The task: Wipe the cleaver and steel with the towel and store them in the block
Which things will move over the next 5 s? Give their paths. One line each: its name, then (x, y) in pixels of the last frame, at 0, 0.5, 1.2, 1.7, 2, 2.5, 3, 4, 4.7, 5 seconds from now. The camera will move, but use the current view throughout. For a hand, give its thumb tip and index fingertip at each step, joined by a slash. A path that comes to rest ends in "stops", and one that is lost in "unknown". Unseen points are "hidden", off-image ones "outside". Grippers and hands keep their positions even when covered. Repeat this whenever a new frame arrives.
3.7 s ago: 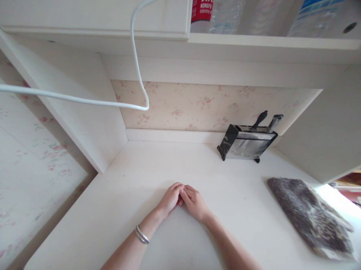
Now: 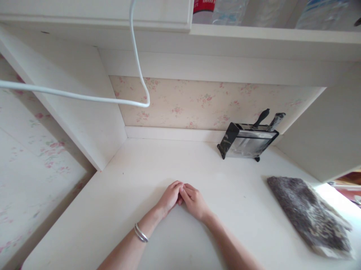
black and steel knife block: (247, 143) (247, 143) (247, 143) (250, 141) (251, 141) (246, 145) (208, 142) (190, 142) stops
black-handled honing steel: (262, 117) (262, 117) (262, 117) (262, 117) (262, 117) (262, 117) (262, 117) (262, 117) (195, 95) (197, 88)
left hand: (184, 184)/(184, 190) (184, 184)/(184, 190) (188, 185)/(191, 189) (232, 155)/(230, 150) (243, 145)/(237, 137) (238, 146)/(228, 135) (196, 144)/(190, 131) (193, 126)/(189, 121) (199, 81)/(196, 83) (198, 74)/(193, 75)
right hand: (182, 188)/(180, 203) (182, 189)/(180, 203) (208, 179)/(204, 179) unknown

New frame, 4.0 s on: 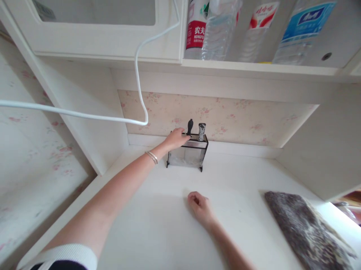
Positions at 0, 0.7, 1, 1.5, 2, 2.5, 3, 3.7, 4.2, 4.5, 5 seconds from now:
black-handled honing steel: (190, 127) (190, 109) (189, 105) (146, 156) (120, 204) (109, 204) (108, 203) (108, 204) stops
cleaver: (202, 131) (202, 131) (202, 131) (202, 131) (202, 131) (202, 131) (201, 129) (199, 115) (140, 189) (130, 200) (127, 201)
left hand: (189, 136)/(186, 131) (194, 98)/(192, 99) (191, 94)/(188, 94) (145, 171)/(151, 169) (109, 225)/(122, 220) (103, 227)/(107, 212) (100, 230)/(108, 214) (99, 227)/(104, 215) (95, 227)/(99, 216) stops
right hand: (189, 198)/(188, 199) (191, 199)/(188, 201) (191, 200)/(187, 200) (190, 200)/(187, 201) (189, 197)/(187, 197) (202, 138)/(210, 132) (193, 135)/(201, 138) (195, 109)/(206, 105) (141, 205)/(136, 205) (129, 218)/(125, 217) (124, 222)/(123, 221)

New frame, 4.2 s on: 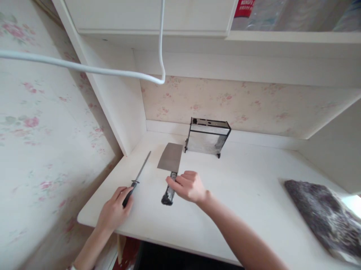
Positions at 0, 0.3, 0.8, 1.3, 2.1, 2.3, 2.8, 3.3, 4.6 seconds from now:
black and steel knife block: (207, 137) (207, 137) (207, 137) (207, 137) (207, 137) (207, 137) (207, 137) (207, 137) (195, 132)
cleaver: (171, 167) (160, 175) (156, 177) (154, 176) stops
left hand: (131, 195)/(132, 188) (130, 195)/(132, 188) (130, 194)/(133, 187) (129, 193)/(131, 187) (129, 193)/(130, 187) (129, 192)/(130, 187) (129, 193)/(129, 188) (129, 193)/(129, 188) (182, 115)/(186, 118)
right hand: (173, 180)/(169, 179) (161, 191)/(157, 189) (155, 193)/(153, 193) (156, 192)/(154, 193) (153, 193)/(150, 193) (154, 193)/(151, 193) (152, 193)/(152, 195) (152, 194)/(150, 195) (214, 119)/(212, 123)

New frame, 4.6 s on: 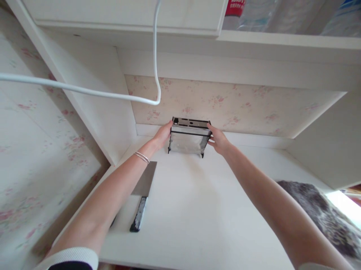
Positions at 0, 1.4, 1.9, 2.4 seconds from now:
black and steel knife block: (188, 137) (164, 131) stops
brown patterned towel: (322, 214) (322, 214) (267, 207) (233, 203)
left hand: (173, 120)/(178, 123) (141, 125)/(142, 124) (102, 186)/(102, 184) (105, 193)/(104, 190)
right hand: (207, 123)/(205, 127) (200, 139)/(204, 138) unknown

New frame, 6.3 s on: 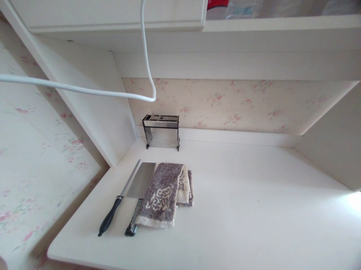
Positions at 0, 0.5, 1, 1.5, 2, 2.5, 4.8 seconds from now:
cleaver: (140, 188) (140, 188) (140, 188) (140, 188) (140, 188) (140, 188) (200, 170)

